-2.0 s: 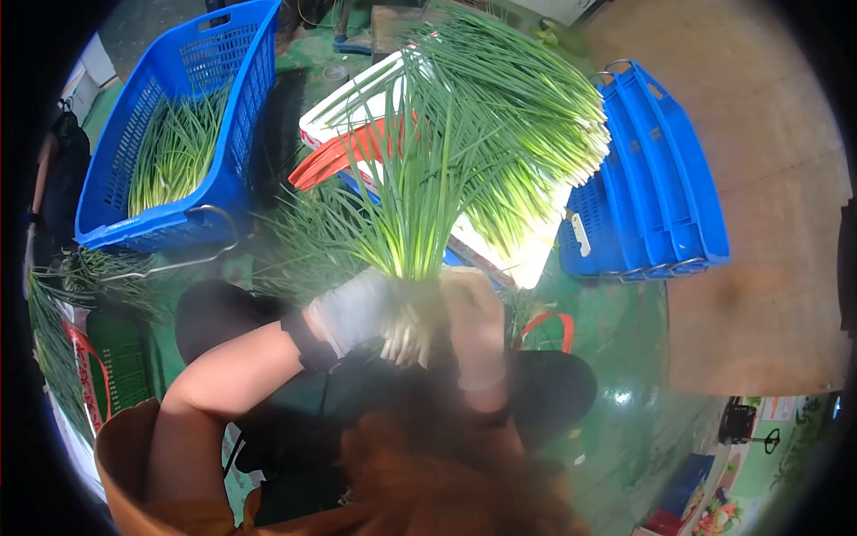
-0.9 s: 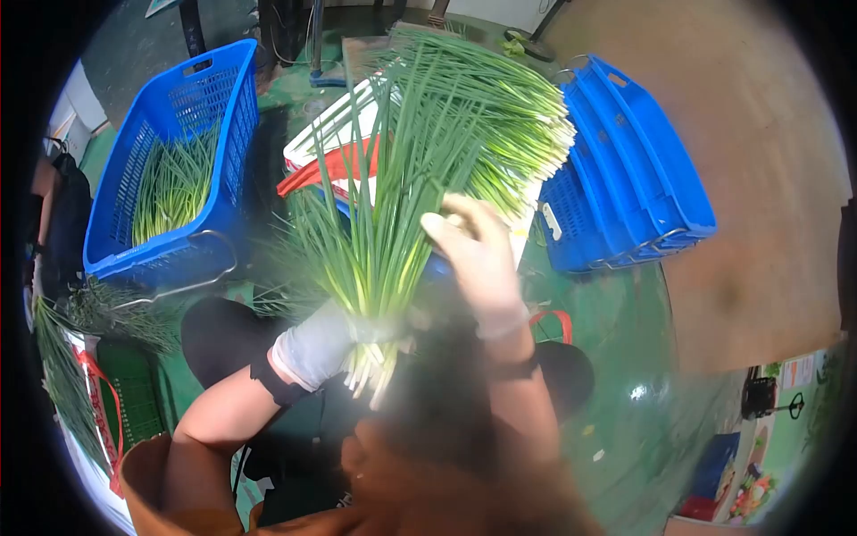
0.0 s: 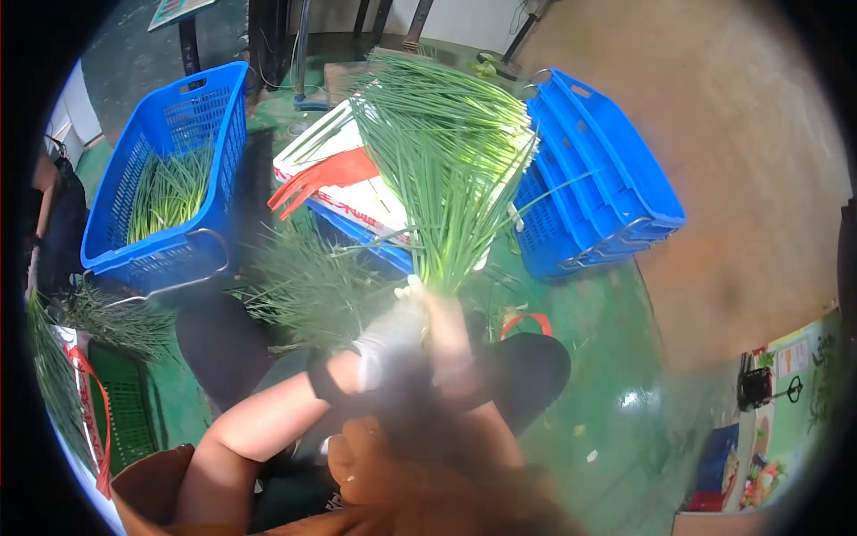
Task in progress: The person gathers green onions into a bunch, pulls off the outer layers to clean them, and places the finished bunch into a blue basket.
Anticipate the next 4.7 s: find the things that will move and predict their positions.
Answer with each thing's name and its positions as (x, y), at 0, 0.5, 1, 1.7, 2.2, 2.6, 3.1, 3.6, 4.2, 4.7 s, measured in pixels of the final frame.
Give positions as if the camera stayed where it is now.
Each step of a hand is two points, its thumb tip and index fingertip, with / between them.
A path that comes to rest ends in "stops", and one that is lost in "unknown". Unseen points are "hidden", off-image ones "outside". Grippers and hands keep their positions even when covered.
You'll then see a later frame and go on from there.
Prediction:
bunch of green onions: (449, 234) (512, 260) (531, 265) (301, 197) (265, 191) (247, 199) (256, 218) (244, 230) (188, 209) (141, 137)
left hand: (432, 340)/(432, 308) (393, 281)/(390, 274) (462, 311)/(446, 254) (332, 176)/(329, 176) (268, 159)/(273, 157) (244, 166)/(256, 154) (242, 183)/(256, 157) (226, 197)/(242, 165) (185, 180)/(187, 160) (159, 134)/(162, 140)
right hand: (416, 291)/(419, 275) (503, 310)/(491, 306) (508, 309)/(502, 285) (405, 303)/(421, 296) (415, 324)/(421, 308) (446, 306)/(447, 284) (388, 308)/(385, 321) (396, 310)/(390, 324) (379, 341)/(385, 357) (377, 357)/(377, 337)

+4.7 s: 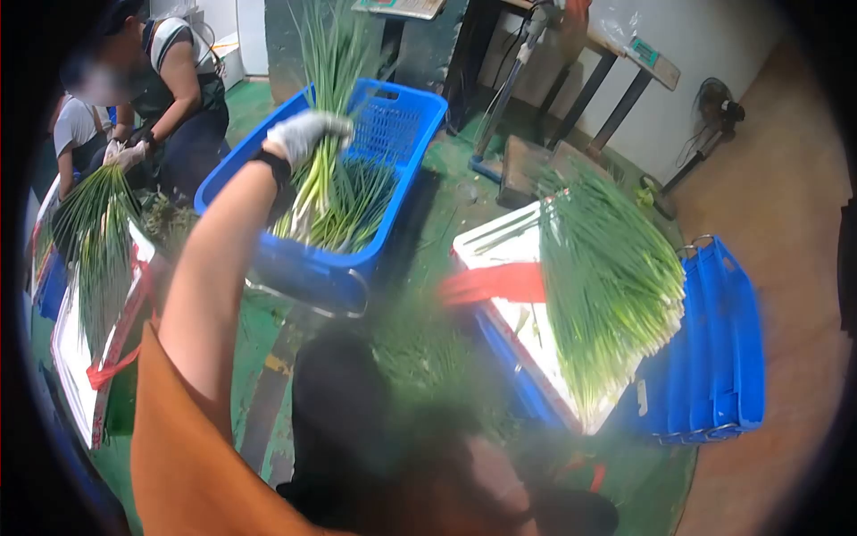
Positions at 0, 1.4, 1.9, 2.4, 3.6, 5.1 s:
blue plastic basket: (328, 190) (324, 185) (322, 199) (324, 192) (305, 182) (303, 177)
white foam lid with red straps: (562, 306) (562, 306) (562, 306) (571, 286) (559, 289) (572, 268)
large pile of green onions: (609, 288) (609, 288) (609, 288) (617, 278) (608, 279) (604, 250)
left hand: (348, 131)/(347, 139) (290, 278)/(261, 256) (390, 257)/(350, 265) (391, 252)/(371, 230) (371, 241)/(347, 248) (515, 325)/(526, 313)
right hand: (455, 457)/(463, 439) (515, 465)/(517, 447) (502, 460)/(507, 439) (536, 381)/(558, 367) (546, 381)/(562, 372) (669, 215)/(674, 229)

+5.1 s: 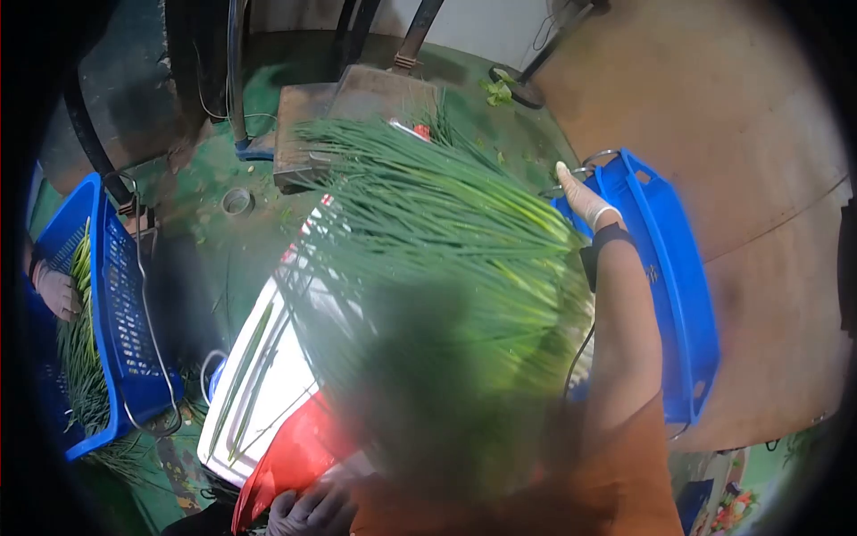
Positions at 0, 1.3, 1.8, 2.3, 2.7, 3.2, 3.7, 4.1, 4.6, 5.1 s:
bunch of green onions: hidden hidden hidden hidden hidden outside (272, 525) outside outside outside
white foam lid with red straps: (395, 342) (392, 395) (392, 434) (399, 450) (392, 476) (387, 452) stops
large pile of green onions: (442, 288) (395, 392) (403, 470) (398, 489) stops
left hand: (344, 528)/(349, 503) (356, 535)/(350, 507) outside outside outside outside outside/(301, 533) outside outside outside
right hand: (555, 165)/(564, 173) (447, 406)/(498, 357) outside/(488, 504) outside outside outside outside outside outside outside

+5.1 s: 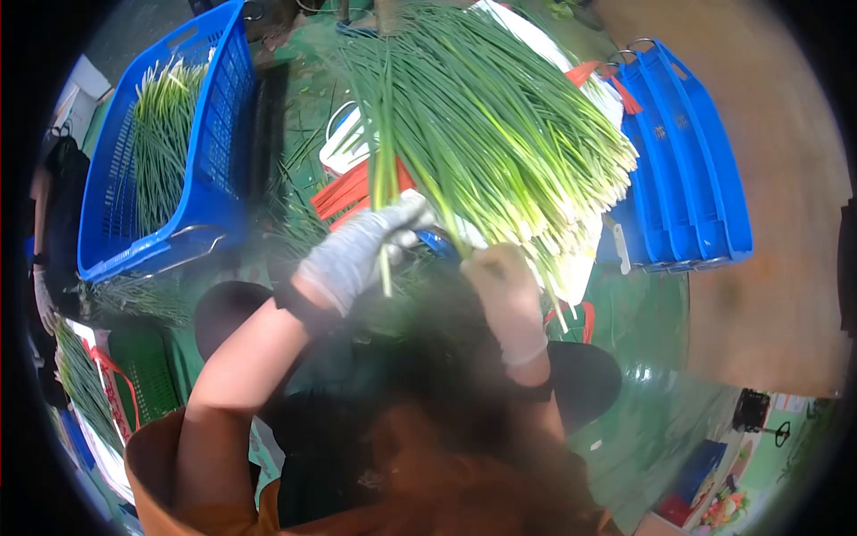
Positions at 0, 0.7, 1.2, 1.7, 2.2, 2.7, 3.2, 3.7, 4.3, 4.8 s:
bunch of green onions: (384, 174) (365, 166) (381, 189) (394, 199) (305, 137) (389, 197) (306, 151) (385, 193) (393, 184) (362, 172)
left hand: (414, 199)/(424, 206) (399, 185)/(405, 190) (395, 197)/(407, 211) (426, 233)/(434, 239) (343, 151)/(348, 142) (418, 229)/(427, 228) (340, 151)/(354, 147) (407, 220)/(413, 218) (419, 207)/(431, 204) (398, 187)/(412, 188)
right hand: (470, 268)/(478, 259) (446, 246)/(467, 234) (417, 271)/(413, 275) (427, 273)/(441, 269) (432, 314)/(444, 313) (433, 265)/(442, 265) (499, 249)/(505, 255) (438, 276)/(441, 279) (457, 263)/(470, 258) (498, 224)/(513, 218)

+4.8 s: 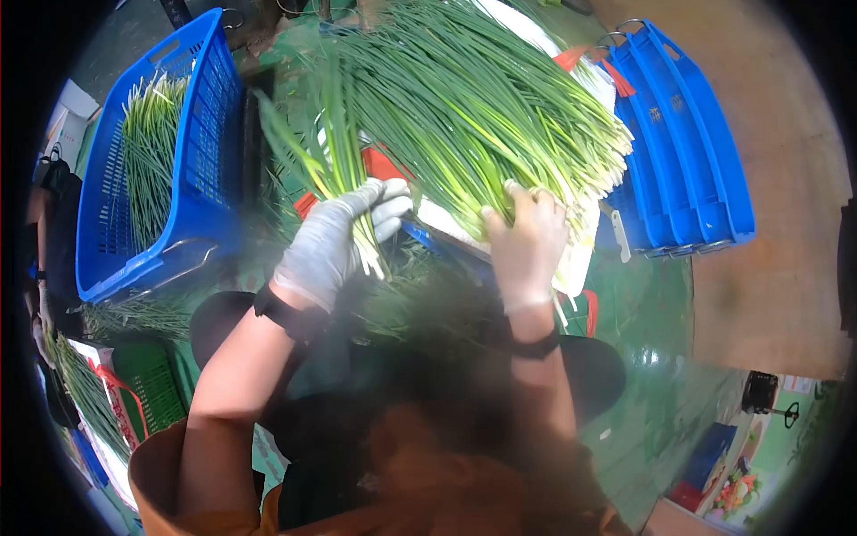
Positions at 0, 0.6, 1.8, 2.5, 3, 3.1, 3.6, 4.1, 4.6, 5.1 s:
bunch of green onions: (341, 174) (372, 189) (377, 183) (372, 164) (303, 150) (279, 141) (376, 189) (372, 187) (371, 176) (371, 186)
left hand: (379, 187)/(395, 187) (407, 215)/(418, 202) (407, 215)/(414, 201) (399, 204)/(413, 179) (344, 157)/(355, 153) (319, 143)/(336, 133) (411, 210)/(422, 200) (409, 218)/(412, 204) (404, 200)/(413, 180) (399, 219)/(407, 201)
right hand: (488, 217)/(503, 211) (446, 244)/(447, 239) (417, 246)/(422, 249) (415, 266)/(409, 252) (421, 291)/(427, 286) (443, 272)/(457, 260) (438, 238)/(438, 241) (426, 244)/(429, 247) (423, 267)/(415, 250) (415, 251)/(414, 255)

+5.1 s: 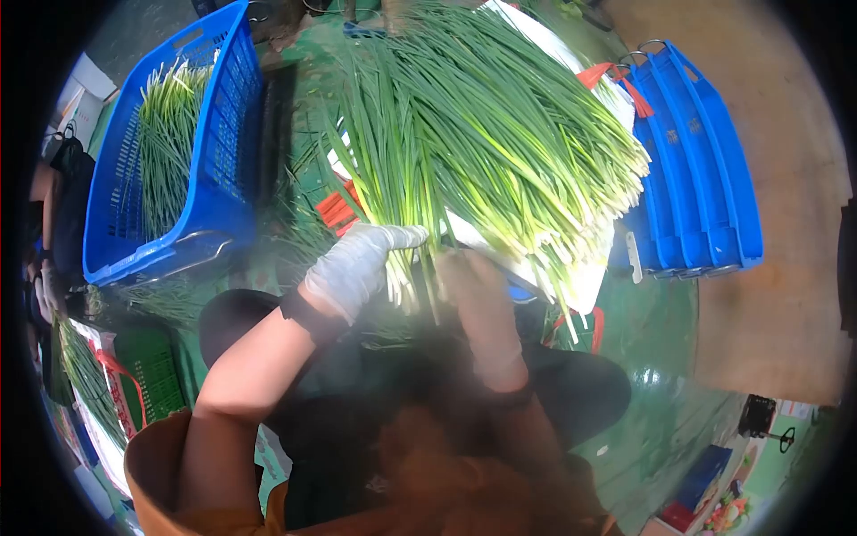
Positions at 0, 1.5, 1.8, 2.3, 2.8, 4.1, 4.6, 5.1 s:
bunch of green onions: (398, 194) (395, 193) (405, 201) (337, 157) (387, 178) (395, 176) (354, 185) (342, 184)
small white-handled knife: (632, 252) (632, 252) (632, 252) (632, 252) (632, 252) (632, 252) (630, 245) (469, 249)
left hand: (424, 230)/(432, 212) (430, 222)/(439, 210) (434, 232)/(443, 226) (377, 166)/(395, 162) (419, 209)/(430, 195) (425, 210)/(445, 193) (411, 204)/(423, 192) (409, 200)/(411, 189)
right hand: (438, 262)/(436, 266) (547, 238)/(556, 234) (456, 271)/(465, 268) (450, 332)/(446, 333) (439, 272)/(445, 264) (432, 272)/(435, 278) (628, 245)/(650, 237) (461, 274)/(468, 277)

